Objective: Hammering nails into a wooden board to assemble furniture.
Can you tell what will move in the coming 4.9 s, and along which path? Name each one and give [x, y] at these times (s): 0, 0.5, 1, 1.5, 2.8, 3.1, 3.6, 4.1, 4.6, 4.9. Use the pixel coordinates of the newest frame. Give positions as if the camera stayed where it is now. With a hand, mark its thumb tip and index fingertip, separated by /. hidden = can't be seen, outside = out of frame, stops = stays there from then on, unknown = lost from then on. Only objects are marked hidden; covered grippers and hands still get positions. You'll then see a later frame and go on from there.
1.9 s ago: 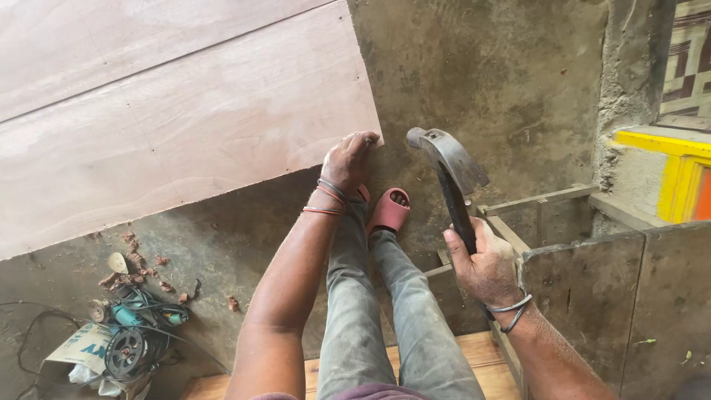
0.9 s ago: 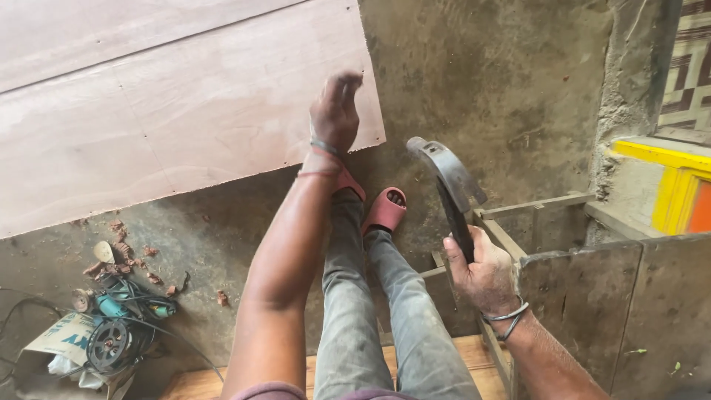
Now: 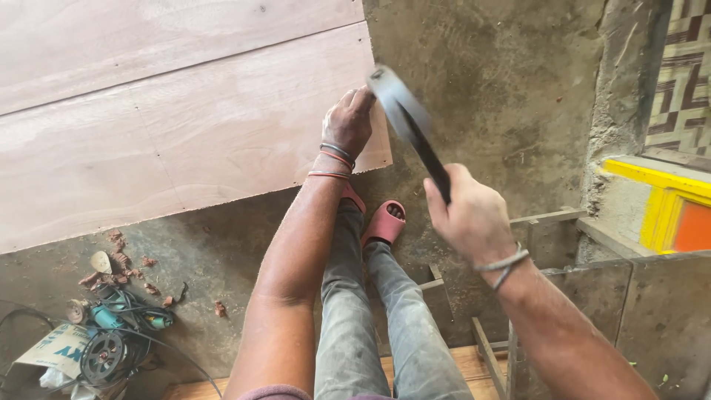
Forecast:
claw hammer with black handle: [411, 128] [472, 242] [411, 263] [359, 282] [102, 308] [83, 320] outside outside outside outside
left hand: [367, 101]/[373, 90] [332, 171]/[334, 168] outside outside outside outside outside outside outside outside
right hand: [427, 182]/[443, 175] [472, 282]/[485, 286] [472, 374]/[471, 368] [370, 308]/[376, 312] [109, 351]/[127, 345] [74, 361]/[94, 357] outside/[9, 294] outside outside outside

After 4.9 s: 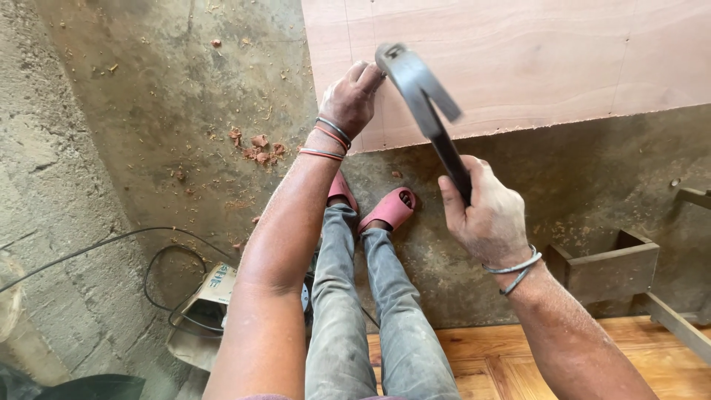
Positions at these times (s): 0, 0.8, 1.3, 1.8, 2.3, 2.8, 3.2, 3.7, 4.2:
claw hammer with black handle: [431, 117] [433, 113] [431, 116] [469, 189] [476, 102] [452, 62] [593, 52] [464, 10] [452, 17]
thin metal nail punch: hidden hidden hidden [361, 21] outside stops
left hand: [378, 80]/[383, 71] [376, 83]/[384, 71] [375, 84]/[382, 73] [365, 25]/[367, 20] outside outside outside [374, 3]/outside outside
right hand: [442, 177]/[458, 160] [445, 170]/[459, 163] [442, 170]/[457, 166] [463, 237]/[473, 230] [465, 159]/[478, 154] [448, 126]/[463, 120] [496, 100]/[527, 84] [458, 80]/[473, 72] [452, 82]/[467, 77]

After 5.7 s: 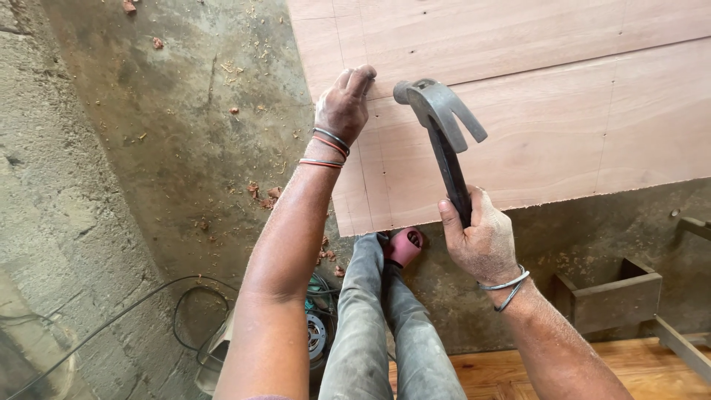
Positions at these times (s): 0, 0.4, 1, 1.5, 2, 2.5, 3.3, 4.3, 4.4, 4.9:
claw hammer with black handle: [444, 141] [555, 199] [440, 134] [466, 171] [535, 216] outside outside outside outside outside
thin metal nail punch: hidden hidden hidden hidden [376, 66] [638, 19] hidden hidden hidden [628, 67]
left hand: [368, 81]/[371, 72] [372, 82]/[375, 72] [366, 87]/[368, 80] [367, 82]/[373, 76] [385, 69]/[390, 66] [636, 24]/[645, 14] [626, 27]/[644, 18] [624, 32]/[637, 21] [620, 34]/[628, 26] [625, 71]/[637, 63]
right hand: [442, 200]/[457, 190] [488, 247]/[492, 226] [442, 193]/[453, 165] [467, 225]/[475, 225] [546, 269]/[549, 259] outside outside outside outside outside

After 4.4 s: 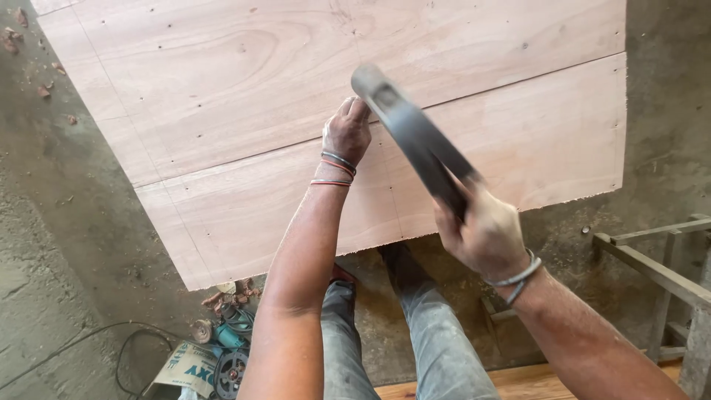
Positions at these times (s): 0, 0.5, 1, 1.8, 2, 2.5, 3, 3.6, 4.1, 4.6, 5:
claw hammer with black handle: [420, 147] [447, 163] [443, 176] [419, 184] [462, 245] [422, 194] [421, 199] [451, 249] [467, 240] [435, 188] [396, 58]
thin metal nail punch: hidden [364, 138] [370, 139] hidden hidden hidden hidden hidden [325, 37] [336, 19] [280, 15]
left hand: [368, 107]/[367, 102] [366, 140]/[367, 135] [370, 144]/[372, 138] [371, 144]/[374, 133] [371, 148]/[376, 135] [371, 146]/[375, 142] [371, 150]/[376, 145] [378, 142]/[382, 136] [334, 41]/[337, 30] [334, 23]/[339, 5] [292, 20]/[291, 6]
right hand: [442, 201]/[456, 177] [448, 217]/[459, 206] [442, 230]/[453, 218] [434, 241]/[445, 230] [448, 285]/[454, 262] [435, 250]/[446, 233] [433, 251]/[445, 230] [455, 297]/[466, 292] [465, 287]/[477, 280] [430, 235]/[442, 229] [404, 110]/[416, 109]

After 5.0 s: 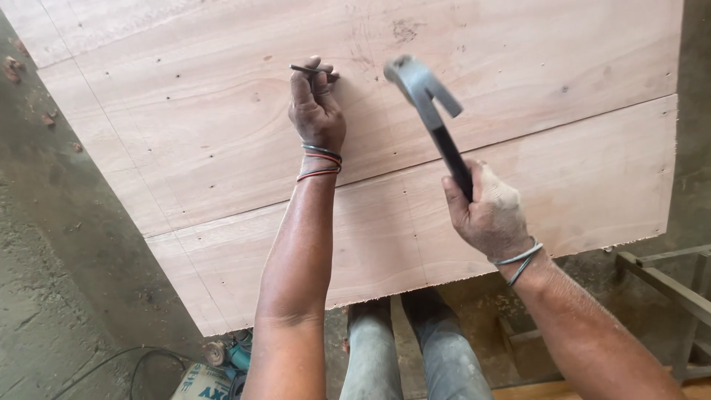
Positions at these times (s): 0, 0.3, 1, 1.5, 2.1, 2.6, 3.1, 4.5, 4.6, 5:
claw hammer with black handle: [435, 122] [413, 116] [443, 143] [470, 171] [471, 162] [466, 128] [436, 100] [449, 103] [430, 109] [476, 103]
thin metal nail punch: [306, 70] [311, 72] [347, 78] [368, 73] [368, 72] [376, 80] hidden hidden hidden [379, 75]
left hand: [318, 75]/[317, 60] [322, 75]/[322, 61] [344, 72]/[346, 62] [371, 79]/[372, 72] [371, 77]/[372, 72] [375, 84]/[376, 78] [375, 81]/[377, 76] stops
right hand: [445, 180]/[456, 174] [433, 163]/[447, 162] [448, 184]/[461, 180] [468, 223]/[482, 214] [472, 215]/[485, 206] [466, 204]/[485, 178] [452, 181]/[469, 165] [466, 190]/[483, 178] [457, 179]/[474, 175] [471, 191]/[481, 180]

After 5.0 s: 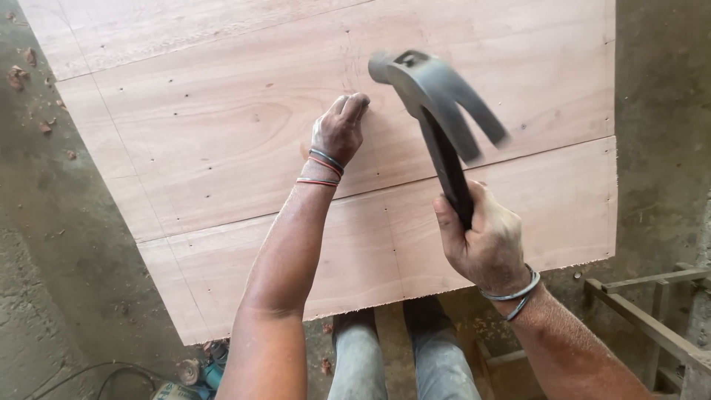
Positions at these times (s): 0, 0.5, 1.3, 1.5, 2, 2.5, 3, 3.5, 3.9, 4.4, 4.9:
claw hammer with black handle: [441, 128] [434, 139] [472, 167] [468, 146] [440, 72] [410, 34] [417, 0] [389, 26] outside outside [399, 19]
thin metal nail punch: [366, 101] [355, 95] [333, 11] [335, 15] [341, 17] [344, 16] [347, 15] [351, 17] stops
left hand: [363, 105]/[365, 99] [358, 101]/[361, 96] [337, 21]/[342, 4] [339, 21]/[343, 4] [343, 24]/[346, 8] [346, 26]/[346, 11] [349, 24]/[349, 11] stops
right hand: [437, 200]/[446, 192] [443, 200]/[455, 198] [468, 218]/[476, 218] [465, 199]/[475, 196] [446, 140]/[462, 130] [425, 115]/[441, 102] [426, 91]/[446, 74] [419, 92]/[439, 81] [443, 86]/[457, 68] [429, 80]/[443, 64] [417, 89]/[433, 91]

